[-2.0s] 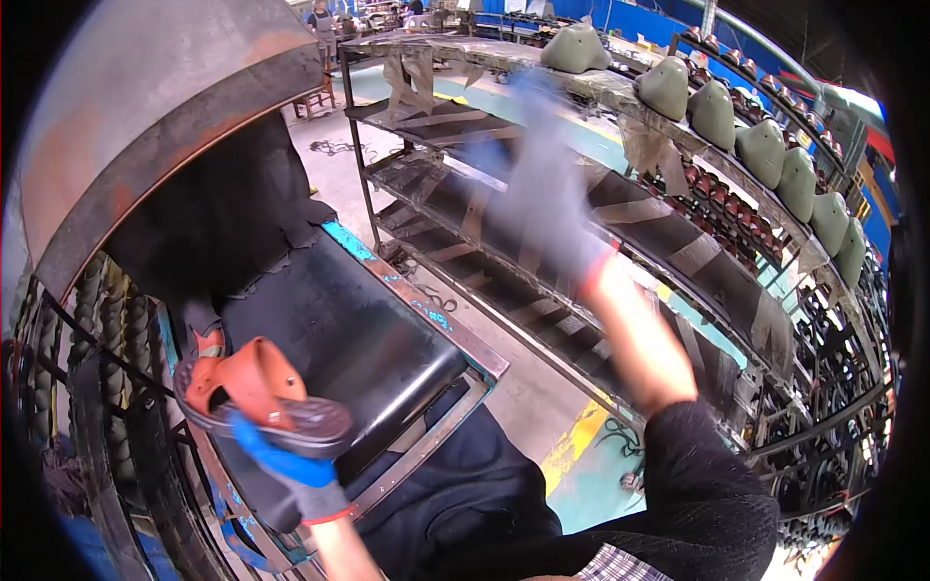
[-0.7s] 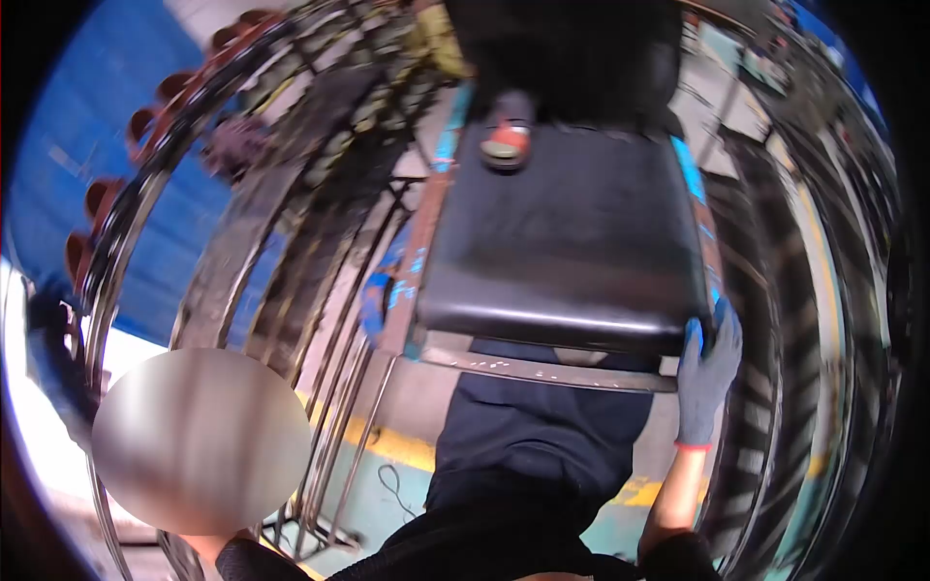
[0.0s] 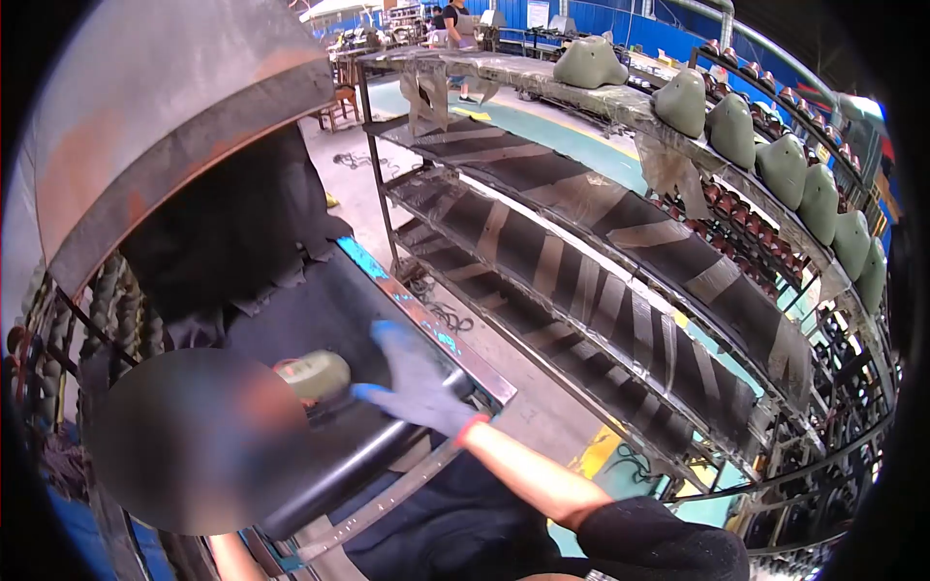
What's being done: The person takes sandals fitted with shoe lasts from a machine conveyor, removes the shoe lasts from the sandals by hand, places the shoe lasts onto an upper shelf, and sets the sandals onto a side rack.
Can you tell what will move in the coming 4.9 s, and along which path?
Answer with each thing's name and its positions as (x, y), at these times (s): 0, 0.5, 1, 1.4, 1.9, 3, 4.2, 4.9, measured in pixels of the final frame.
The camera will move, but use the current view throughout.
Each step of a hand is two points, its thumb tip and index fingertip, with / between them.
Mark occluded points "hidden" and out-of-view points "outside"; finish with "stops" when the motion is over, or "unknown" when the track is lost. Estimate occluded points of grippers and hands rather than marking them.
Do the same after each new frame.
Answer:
brown leather sandal: (262, 395) (285, 438) (272, 417) (300, 453) hidden hidden hidden hidden
green shoe last: (308, 378) (372, 478) (621, 79) hidden hidden (618, 73) stops
brown leather sandal: hidden hidden hidden hidden hidden hidden (256, 427) (337, 381)
green shoe last: hidden hidden hidden hidden hidden hidden (303, 420) (391, 429)
left hand: (254, 430)/(224, 395) (271, 444)/(249, 414) (263, 447)/(278, 405) (280, 485)/(240, 429) unknown
right hand: (365, 390)/(385, 333) (382, 514)/(357, 452) (578, 54)/(586, 40) (363, 440)/(360, 370) unknown

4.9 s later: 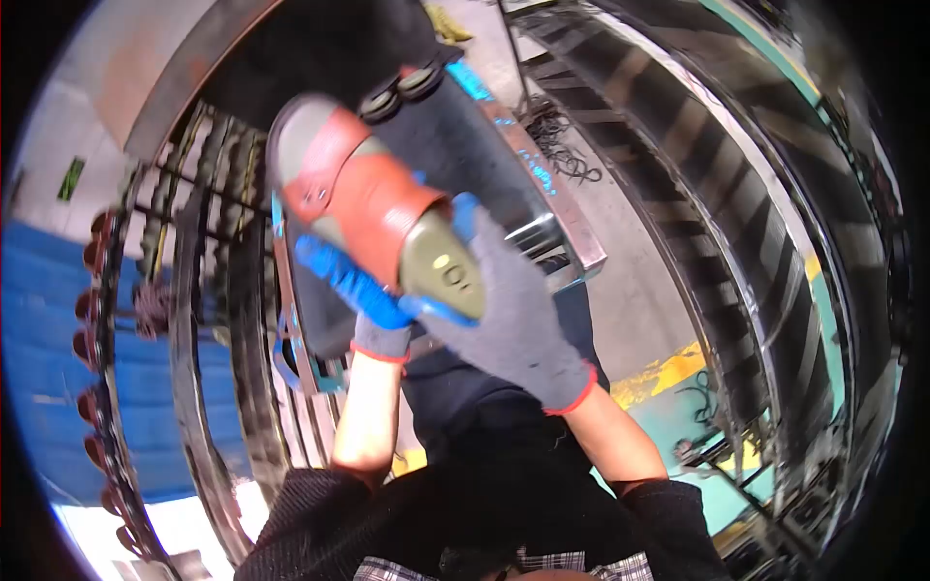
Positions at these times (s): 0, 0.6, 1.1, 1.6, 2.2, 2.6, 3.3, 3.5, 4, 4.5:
brown leather sandal: (356, 196) (347, 212) (372, 239) (374, 260) (344, 280) (162, 244) (166, 256) stops
green shoe last: (433, 261) (662, 287) (820, 397) hidden hidden hidden hidden hidden hidden hidden
brown leather sandal: hidden hidden hidden hidden hidden hidden (298, 146) (297, 132) (321, 250) (316, 218)
green shoe last: hidden hidden hidden hidden hidden hidden (299, 164) (312, 184) (358, 248) (525, 363)
left hand: (292, 251)/(376, 181) (303, 230)/(350, 192) (334, 246)/(363, 219) (379, 279)/(350, 229) (396, 381)/(360, 329) (196, 253)/(185, 242) (269, 114)/(263, 112) (304, 137)/(296, 141) (293, 282)/(284, 230) (312, 234)/(350, 189)
right hand: (417, 306)/(468, 198) (697, 320)/(682, 251) (854, 306)/(891, 302) (421, 298)/(442, 240) (393, 325)/(404, 294) (499, 234)/(519, 203) (555, 211)/(585, 198) (558, 209)/(584, 203) (391, 264)/(401, 194) (581, 448)/(548, 391)

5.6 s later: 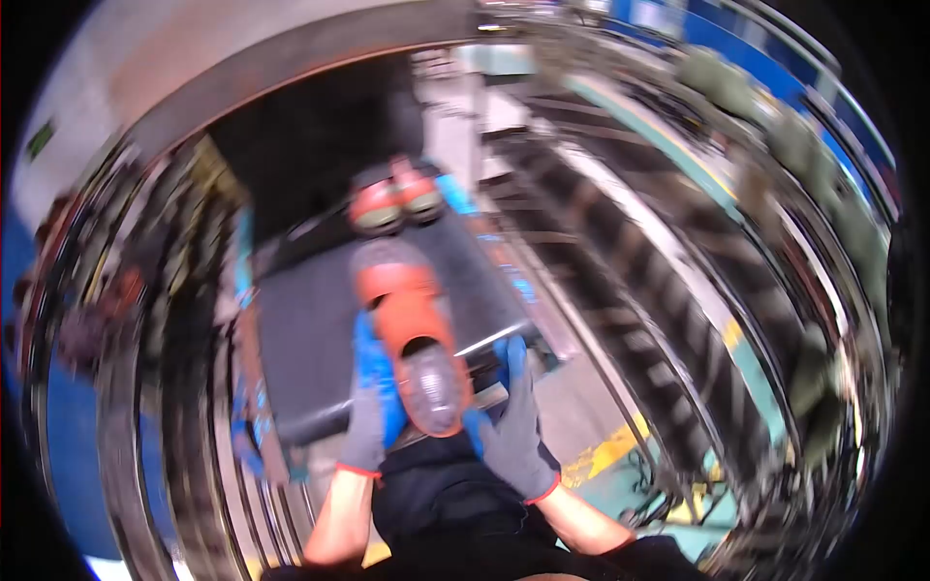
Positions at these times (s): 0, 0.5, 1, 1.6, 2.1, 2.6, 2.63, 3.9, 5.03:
brown leather sandal: (408, 334) (137, 219) (135, 242) stops
brown leather sandal: (416, 192) (416, 192) (411, 183) (385, 353) (339, 278) (354, 268) (346, 270) hidden hidden
green shoe last: (421, 203) (421, 203) (409, 193) (429, 358) (536, 208) (619, 24) (627, 30) stops
brown leather sandal: (373, 203) (373, 203) (373, 203) (373, 203) (373, 203) (373, 203) (373, 203) (373, 203) (363, 325)
green shoe last: (378, 218) (378, 218) (378, 218) (378, 218) (378, 218) (378, 218) (378, 218) (378, 218) (381, 331)
left hand: (397, 356)/(399, 335) (159, 221)/(156, 220) (282, 352)/(287, 325) (359, 426)/(384, 399) (363, 317)/(340, 288) (377, 304)/(360, 277) (367, 301)/(351, 278) unknown
right hand: (452, 414)/(490, 350) (439, 345)/(432, 331) (402, 206)/(427, 192) (416, 380)/(427, 346) (564, 209)/(517, 199) (582, 25)/(606, 17) (568, 34)/(595, 22) (393, 455)/(372, 432) (406, 377)/(417, 303)

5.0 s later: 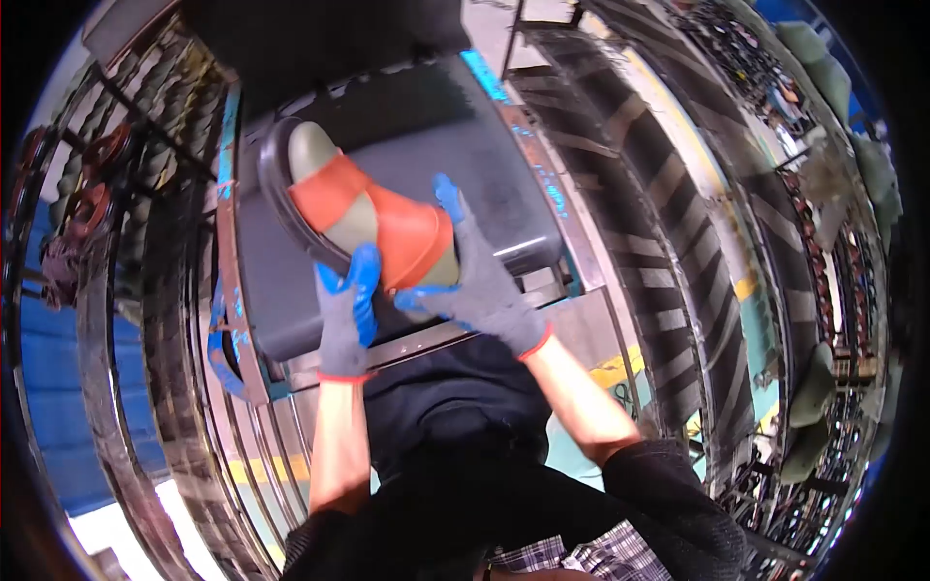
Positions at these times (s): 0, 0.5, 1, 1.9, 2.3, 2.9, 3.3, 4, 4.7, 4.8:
brown leather sandal: (360, 218) (301, 169) (273, 213) hidden hidden hidden hidden hidden hidden hidden
green shoe last: (381, 229) (741, 19) outside stops
brown leather sandal: hidden hidden hidden hidden hidden hidden (362, 39) (305, 256) (440, 258) (434, 264)
green shoe last: hidden hidden hidden hidden hidden hidden hidden (391, 288) (808, 354) (806, 351)
left hand: (360, 249)/(322, 222) (282, 189)/(297, 155) (228, 219)/(249, 182) unknown
right hand: (408, 296)/(431, 202) (777, 16)/outside outside (311, 510)/(288, 477) (392, 384)/(369, 359) (563, 236)/(591, 217) (563, 233)/(591, 220) (374, 334)/(387, 225) (821, 331)/(829, 327) (822, 328)/(830, 323)

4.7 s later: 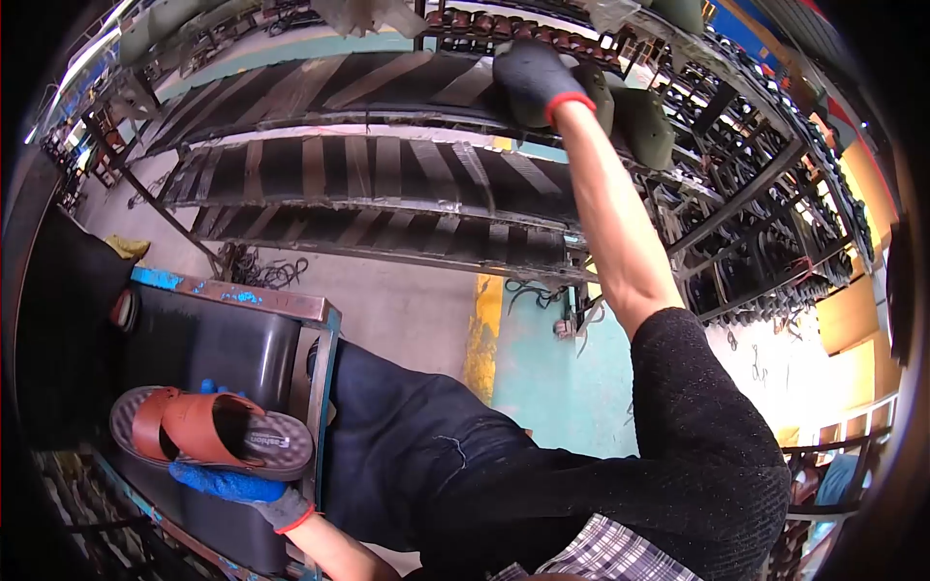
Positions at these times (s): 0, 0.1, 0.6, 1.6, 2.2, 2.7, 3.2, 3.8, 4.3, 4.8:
brown leather sandal: (211, 431) (215, 437) (190, 454) outside hidden hidden hidden hidden hidden hidden
brown leather sandal: (124, 309) (124, 309) (124, 309) (124, 309) (126, 312) (169, 383) (194, 513) (229, 441) (239, 508) hidden
green shoe last: (126, 312) (126, 312) (126, 312) (126, 312) (155, 335) (190, 359) (351, 475) (466, 73) stops
left hand: (171, 462)/(183, 398) (177, 468)/(190, 403) (168, 473)/(172, 437) outside outside (262, 580)/(246, 541) (206, 516)/(199, 482) (216, 462)/(198, 447) (269, 521)/(232, 523) unknown
right hand: (506, 65)/(514, 51) (510, 61)/(516, 49) (274, 479)/(232, 419) (249, 484)/(249, 480) (121, 336)/(123, 292) (176, 387)/(164, 363) (378, 493)/(324, 451) (301, 278)/(279, 219) (294, 518)/(255, 491) (257, 369)/(245, 357)

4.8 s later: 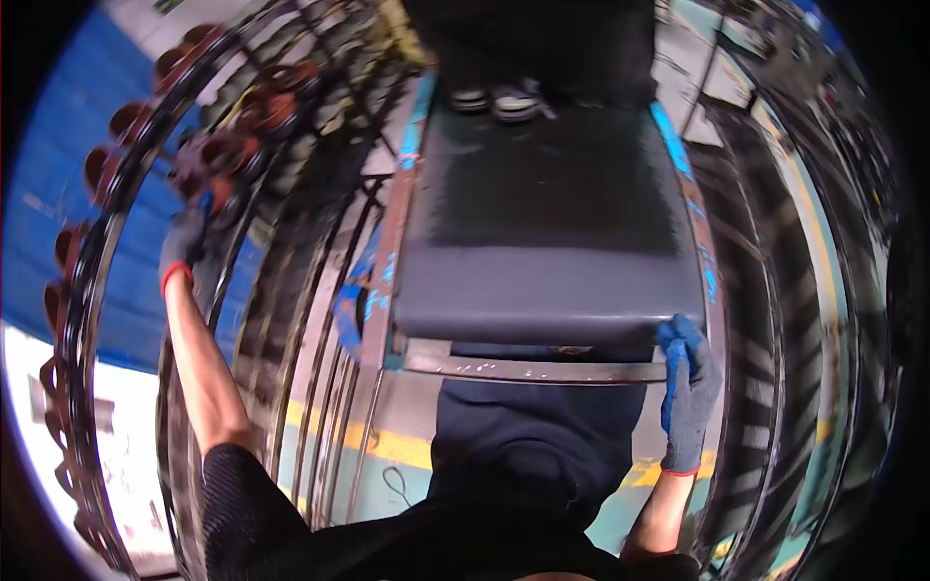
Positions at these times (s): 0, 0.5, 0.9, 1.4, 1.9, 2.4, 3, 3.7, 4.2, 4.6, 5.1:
brown leather sandal: (514, 103) (517, 93) (550, 176) (510, 223) (570, 251) (571, 302) (177, 332) (176, 315) stops
green shoe last: (514, 106) (564, 139) (598, 166) (609, 392) (874, 346) hidden hidden (877, 349) (877, 349) hidden hidden
brown leather sandal: (468, 99) (468, 99) hidden hidden hidden hidden hidden (474, 93) (521, 251) (548, 229) (658, 371)
green shoe last: hidden hidden hidden hidden hidden hidden hidden hidden (589, 297) (631, 442) (876, 350)
left hand: (217, 205)/(200, 211) (551, 84)/(515, 37) (529, 219)/(525, 136) (497, 248)/(506, 205) (552, 267)/(525, 211) (552, 334)/(526, 278) (171, 338)/(162, 331) (501, 100)/(464, 90) (446, 234)/(461, 177) (541, 259)/(557, 227) (638, 412)/(640, 287)
right hand: (681, 345)/(684, 321) (708, 320)/(733, 310) (694, 311)/(731, 291) (585, 443)/(613, 342) (892, 317)/(890, 328) (603, 373)/(652, 332) (594, 376)/(595, 339) (708, 318)/(733, 310) (572, 333)/(602, 250) (650, 478)/(616, 423) (882, 370)/(881, 376)

